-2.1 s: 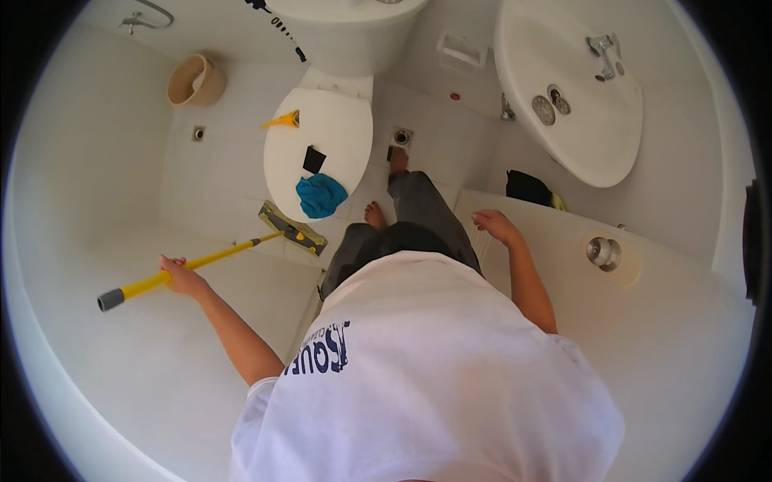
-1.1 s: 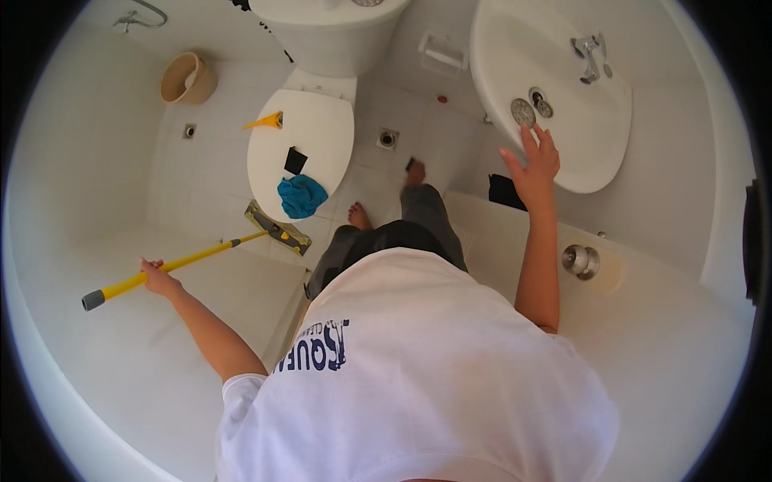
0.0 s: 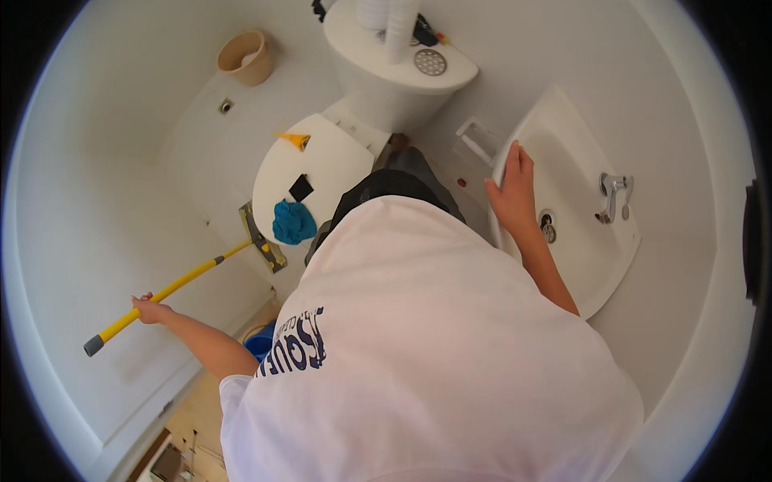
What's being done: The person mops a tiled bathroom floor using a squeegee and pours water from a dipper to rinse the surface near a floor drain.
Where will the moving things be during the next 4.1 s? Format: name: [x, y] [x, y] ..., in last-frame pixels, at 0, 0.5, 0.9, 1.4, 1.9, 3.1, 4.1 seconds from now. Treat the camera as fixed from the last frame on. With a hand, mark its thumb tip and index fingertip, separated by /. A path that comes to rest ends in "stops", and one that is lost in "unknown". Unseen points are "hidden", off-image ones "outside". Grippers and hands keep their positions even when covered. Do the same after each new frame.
yellow-handled squeegee mop: [193, 275] [214, 297] [189, 267] [220, 303] [193, 259] [188, 251] [197, 274]
left hand: [134, 297]/[142, 297] [160, 349]/[167, 345] [129, 288]/[137, 289] [179, 371]/[185, 366] [136, 274]/[143, 275] [118, 265]/[126, 270] [130, 313]/[140, 314]
right hand: [492, 179]/[518, 143] [494, 184]/[519, 146] [493, 184]/[518, 145] [497, 191]/[522, 148] stops

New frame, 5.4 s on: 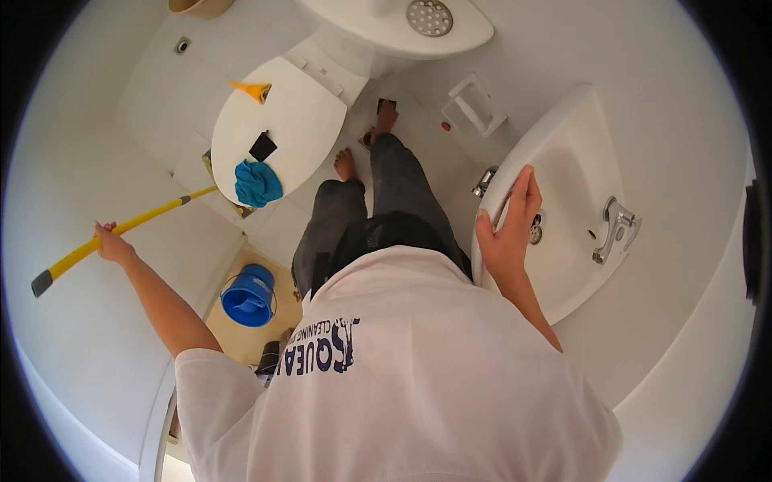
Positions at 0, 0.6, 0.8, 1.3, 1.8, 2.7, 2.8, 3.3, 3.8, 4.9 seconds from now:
yellow-handled squeegee mop: [154, 213] [177, 257] [170, 266] [144, 233] [155, 249] [156, 255] [155, 253] [155, 255] [153, 255] [153, 248]
left hand: [97, 226]/[104, 228] [139, 309]/[147, 301] [132, 318]/[138, 309] [88, 255]/[96, 254] [102, 289]/[110, 289] [108, 298]/[116, 296] [108, 296]/[116, 295] [105, 294]/[113, 293] [105, 291]/[113, 290] [103, 286]/[111, 286]

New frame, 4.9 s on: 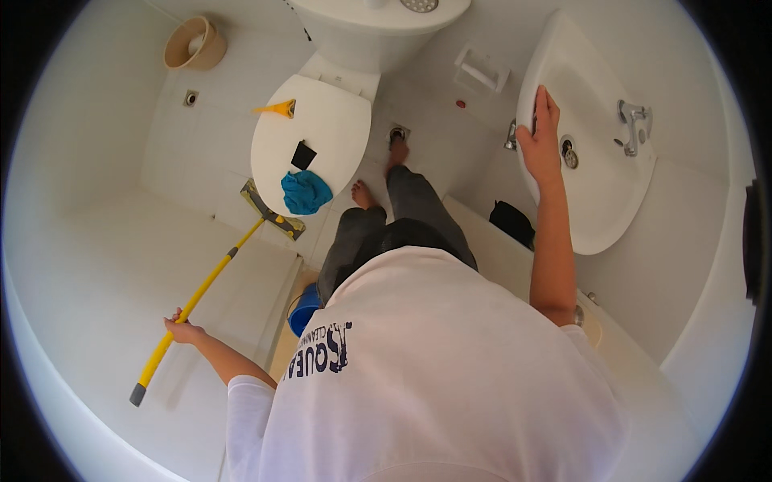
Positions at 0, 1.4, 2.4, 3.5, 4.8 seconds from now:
yellow-handled squeegee mop: [214, 276] [221, 307] [209, 303] [217, 313] [223, 302]
left hand: [165, 321]/[174, 320] [191, 333]/[196, 327] [174, 315]/[182, 310] [205, 316]/[210, 317] [205, 319]/[211, 318]
right hand: [525, 126]/[542, 86] [519, 118]/[537, 93] [528, 116]/[546, 94] [531, 107]/[550, 85] [539, 117]/[556, 97]

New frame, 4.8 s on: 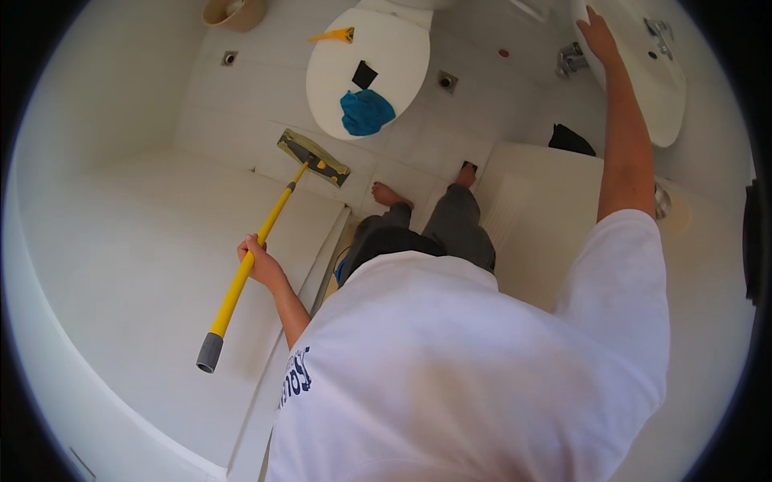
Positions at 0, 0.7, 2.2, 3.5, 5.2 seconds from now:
yellow-handled squeegee mop: [273, 218] [229, 209] [179, 40] [405, 90] [538, 48]
white door with metal knob: [567, 217] [567, 217] [528, 374] [618, 405] [618, 405]
left hand: [248, 240]/[255, 241] [146, 238]/[163, 232] [155, 13]/[152, 29] [409, 67]/[385, 78] [540, 50]/[534, 47]
right hand: [579, 18]/[586, 4] [564, 104]/[570, 94] [410, 227]/[430, 220] [658, 181]/[663, 175] [737, 197]/[737, 190]

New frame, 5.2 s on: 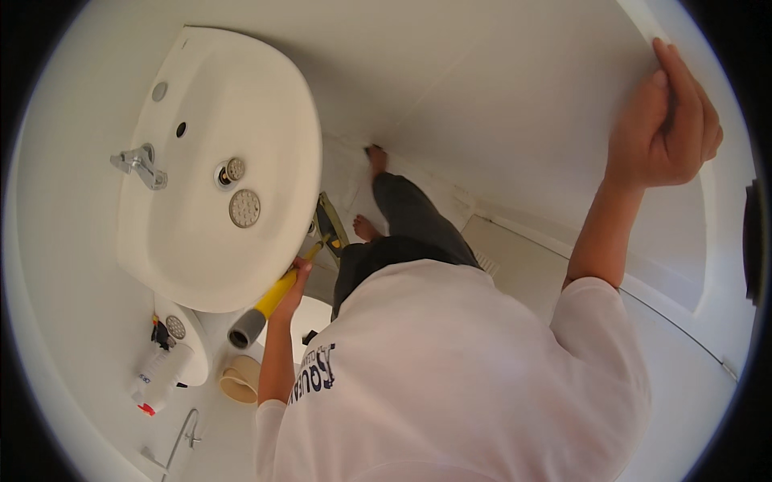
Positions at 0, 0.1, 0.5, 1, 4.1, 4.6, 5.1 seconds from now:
yellow-handled squeegee mop: [302, 265] [300, 266] [270, 289] [269, 282] [284, 270] [274, 280] [281, 273]
left hand: [304, 266]/[301, 268] [299, 271]/[299, 272] [221, 302]/[204, 298] [214, 298]/[197, 293] [209, 298]/[199, 292] [217, 297]/[200, 289] [215, 299]/[197, 292]

